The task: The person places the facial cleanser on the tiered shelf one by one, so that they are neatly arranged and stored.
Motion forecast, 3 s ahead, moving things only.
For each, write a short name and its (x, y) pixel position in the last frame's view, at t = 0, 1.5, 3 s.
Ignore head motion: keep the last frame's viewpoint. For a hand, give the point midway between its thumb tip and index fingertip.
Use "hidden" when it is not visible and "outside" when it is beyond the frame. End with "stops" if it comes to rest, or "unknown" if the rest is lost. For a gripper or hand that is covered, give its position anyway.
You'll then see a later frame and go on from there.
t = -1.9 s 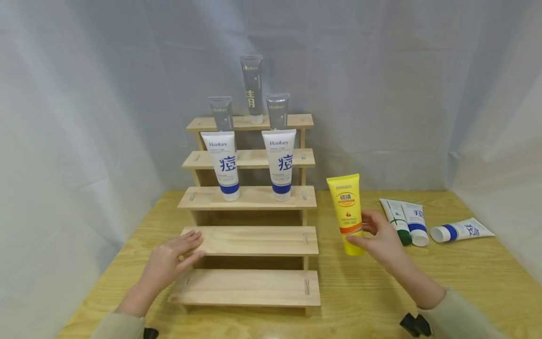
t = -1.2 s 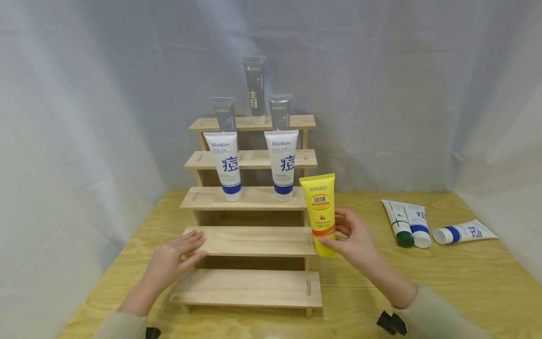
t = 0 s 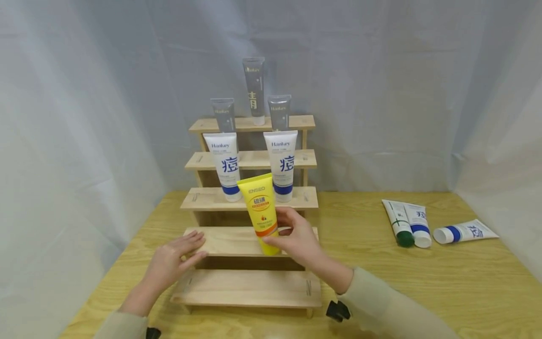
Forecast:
yellow cleanser tube: (262, 213) (225, 215) (224, 216)
right hand: (256, 221) (220, 223) (244, 223)

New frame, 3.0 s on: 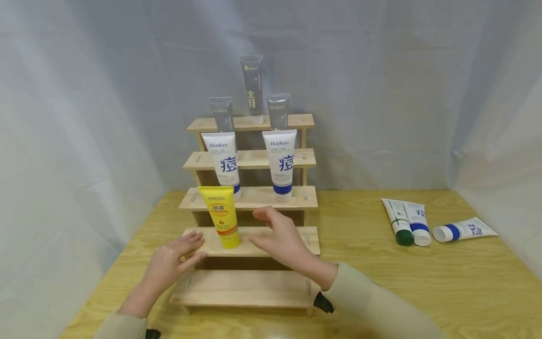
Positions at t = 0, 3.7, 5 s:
white cleanser tube with green cap: (397, 220) (390, 216) (376, 213)
right hand: (243, 223) (376, 224) (365, 217)

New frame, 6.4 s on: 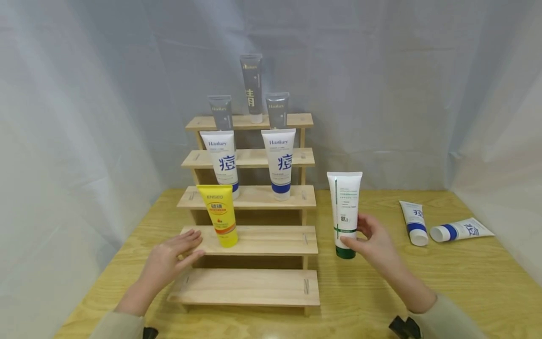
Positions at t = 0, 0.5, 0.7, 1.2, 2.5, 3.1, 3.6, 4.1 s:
white cleanser tube with green cap: (345, 214) (331, 208) (325, 208) (303, 207) (279, 211) stops
right hand: (331, 223) (317, 220) (310, 219) (292, 217) (272, 220) (273, 219) (296, 215) (340, 211)

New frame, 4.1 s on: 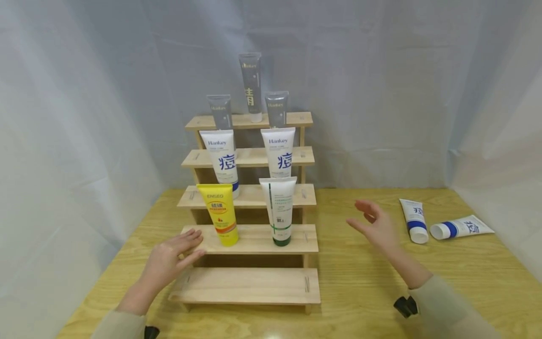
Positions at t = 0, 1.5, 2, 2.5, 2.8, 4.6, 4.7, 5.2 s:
white and blue cleanser tube: (415, 220) hidden hidden (410, 217) (408, 217) (387, 218) (385, 218) (364, 226)

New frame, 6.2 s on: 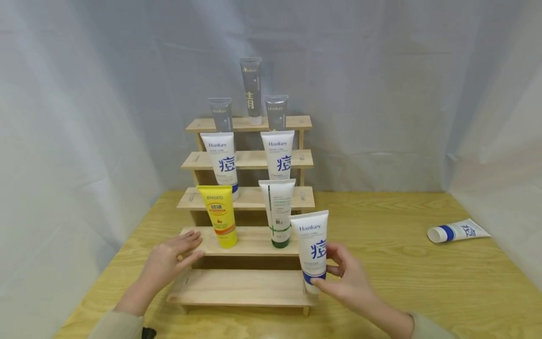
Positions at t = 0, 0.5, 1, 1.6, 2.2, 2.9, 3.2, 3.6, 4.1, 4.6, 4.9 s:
white and blue cleanser tube: (312, 250) (280, 255) (257, 254) (232, 262) (221, 264) stops
right hand: (302, 260) (275, 265) (253, 263) (227, 270) (219, 270) (219, 268) (220, 266) (219, 267) (219, 268) (249, 268) (279, 262)

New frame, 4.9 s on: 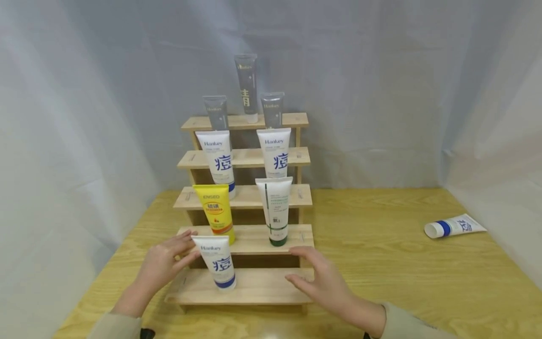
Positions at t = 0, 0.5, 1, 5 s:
right hand: (277, 261) (325, 239) (373, 221) unknown

